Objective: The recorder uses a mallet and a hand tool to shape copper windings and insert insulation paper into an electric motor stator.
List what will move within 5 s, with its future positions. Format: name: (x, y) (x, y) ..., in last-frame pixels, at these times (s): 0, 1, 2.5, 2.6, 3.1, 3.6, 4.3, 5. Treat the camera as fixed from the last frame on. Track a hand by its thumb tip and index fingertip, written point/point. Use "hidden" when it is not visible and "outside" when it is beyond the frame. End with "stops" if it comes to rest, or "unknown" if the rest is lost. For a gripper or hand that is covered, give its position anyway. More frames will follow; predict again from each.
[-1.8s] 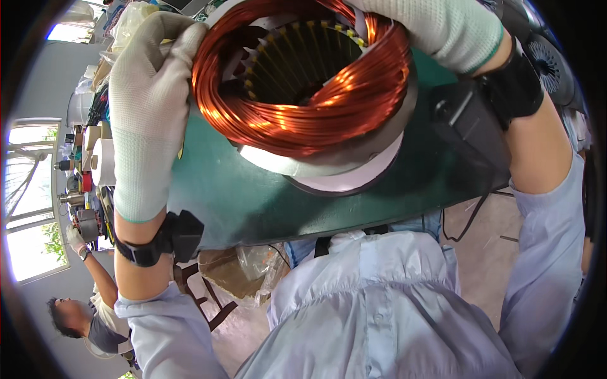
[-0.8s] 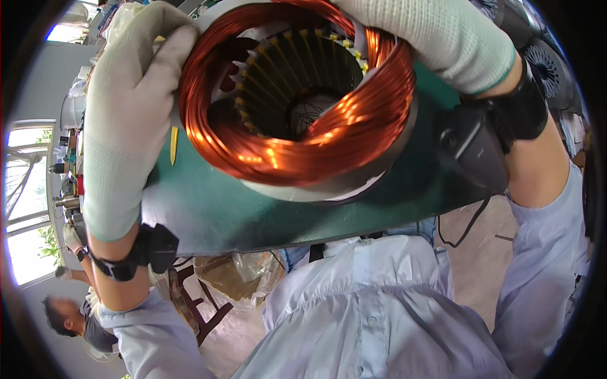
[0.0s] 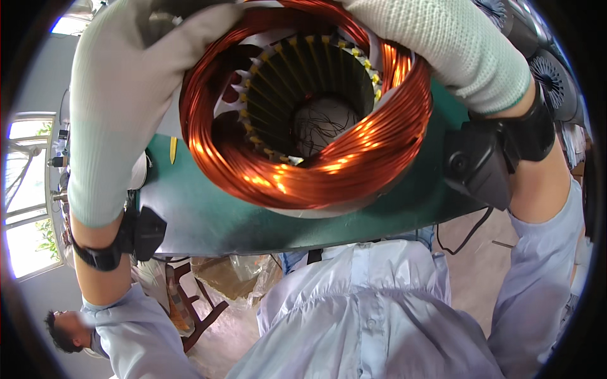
motor stator with copper windings: (305, 106) (304, 115) (282, 120) (271, 128) (297, 117) (277, 130) (302, 103) (292, 111)
white insulation paper piece: (258, 4) hidden hidden hidden hidden hidden outside (259, 20)
left hand: (205, 17)/(207, 10) (205, 28)/(202, 32) (215, 25)/(211, 20) (246, 5)/outside (364, 1)/(335, 1) (290, 11)/(330, 8) (219, 14)/(209, 30) (208, 23)/(201, 39)
right hand: (305, 4)/outside (267, 1)/(233, 9) outside/(239, 1) (281, 0)/outside outside/(269, 4) outside outside/(269, 0) (260, 5)/(275, 13)

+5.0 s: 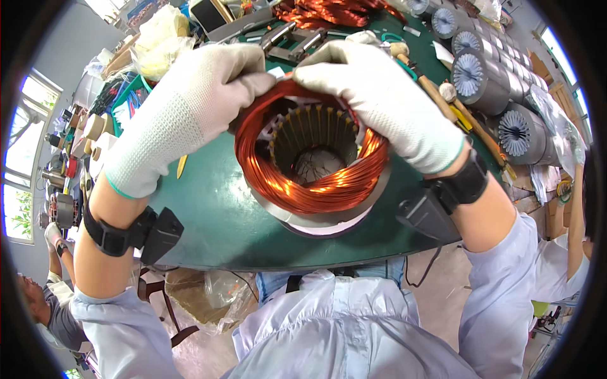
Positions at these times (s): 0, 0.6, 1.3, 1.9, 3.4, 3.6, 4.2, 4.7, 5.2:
motor stator with copper windings: (313, 152) (317, 151) (310, 150) (313, 151) (313, 150) (313, 150) (313, 150) (327, 146) (313, 146)
white insulation paper piece: (285, 76) (292, 76) (300, 76) hidden (295, 75) (295, 75) (295, 75) hidden hidden
white insulation paper piece: hidden hidden hidden hidden (229, 117) (236, 105) (188, 134) (250, 191) (228, 162)
left hand: (267, 76)/(256, 85) (321, 63)/(319, 58) (221, 94)/(228, 94) (313, 80)/(316, 69) (227, 121)/(226, 106) (226, 111)/(226, 104) (171, 160)/(188, 137) (243, 211)/(219, 159) (212, 165)/(216, 152)
right hand: (305, 77)/(307, 81) (351, 71)/(345, 80) (349, 74)/(346, 76) (332, 84)/(342, 83) (426, 187)/(418, 167) (426, 194)/(414, 180) (360, 48)/(339, 41) (309, 72)/(300, 65) (333, 53)/(317, 52)

